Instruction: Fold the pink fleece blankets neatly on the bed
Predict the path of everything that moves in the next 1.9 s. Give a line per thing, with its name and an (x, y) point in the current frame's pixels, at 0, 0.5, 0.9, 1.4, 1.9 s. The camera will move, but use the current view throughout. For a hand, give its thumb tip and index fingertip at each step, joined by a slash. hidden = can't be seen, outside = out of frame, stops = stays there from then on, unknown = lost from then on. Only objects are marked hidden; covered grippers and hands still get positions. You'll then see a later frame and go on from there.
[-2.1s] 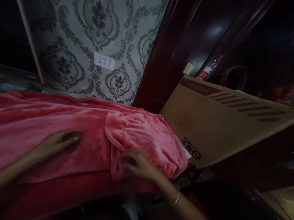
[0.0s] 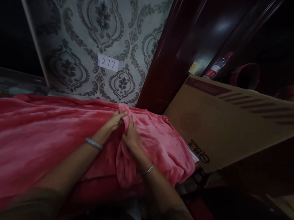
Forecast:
pink fleece blanket: (103, 153) (115, 148) (117, 148) (118, 144) (138, 147)
left hand: (128, 113)/(125, 114) (117, 124)/(118, 121) unknown
right hand: (123, 134)/(129, 117) (199, 126)/(195, 123) (197, 119)/(196, 117) (188, 118)/(187, 117) (181, 118)/(180, 115)

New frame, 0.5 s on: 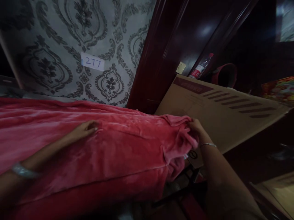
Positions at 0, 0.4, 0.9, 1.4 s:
pink fleece blanket: (103, 152) (106, 152) (106, 147) (126, 148)
right hand: (186, 124)/(183, 121) (185, 117)/(184, 116) (176, 117)/(175, 116) (168, 116)/(167, 114)

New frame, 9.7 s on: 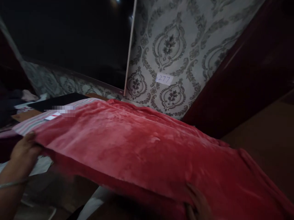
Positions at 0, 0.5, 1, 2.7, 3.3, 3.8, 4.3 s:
pink fleece blanket: hidden hidden (169, 156) (164, 161) (166, 161) (173, 154) (172, 162)

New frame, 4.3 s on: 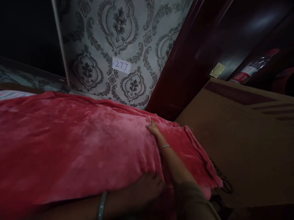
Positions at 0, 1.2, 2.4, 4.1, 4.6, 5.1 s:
pink fleece blanket: (133, 156) (128, 151) (133, 153) (136, 143) (136, 154) (124, 156)
left hand: (159, 193)/(160, 189) (113, 122)/(111, 116) unknown
right hand: (146, 124)/(147, 120) (144, 126)/(142, 117) (153, 152)/(156, 143) (211, 169)/(215, 172) (181, 145)/(179, 138) (119, 192)/(122, 164)

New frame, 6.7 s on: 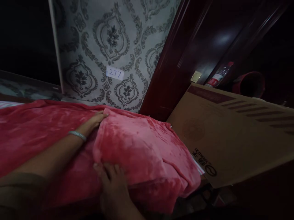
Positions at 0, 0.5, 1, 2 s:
pink fleece blanket: (126, 148) (123, 149) (119, 153) (117, 153)
left hand: (110, 113)/(110, 116) (111, 108)/(110, 106) (104, 120)/(103, 114) (74, 181)/(74, 189)
right hand: (105, 192)/(95, 167) (98, 192)/(85, 176) (83, 195)/(70, 179) (137, 169)/(133, 165)

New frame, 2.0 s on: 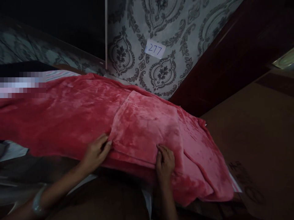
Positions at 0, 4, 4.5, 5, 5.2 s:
pink fleece blanket: (145, 131) (148, 129) (147, 128) (146, 127) (151, 128)
left hand: (111, 140)/(110, 146) (135, 108)/(135, 100) unknown

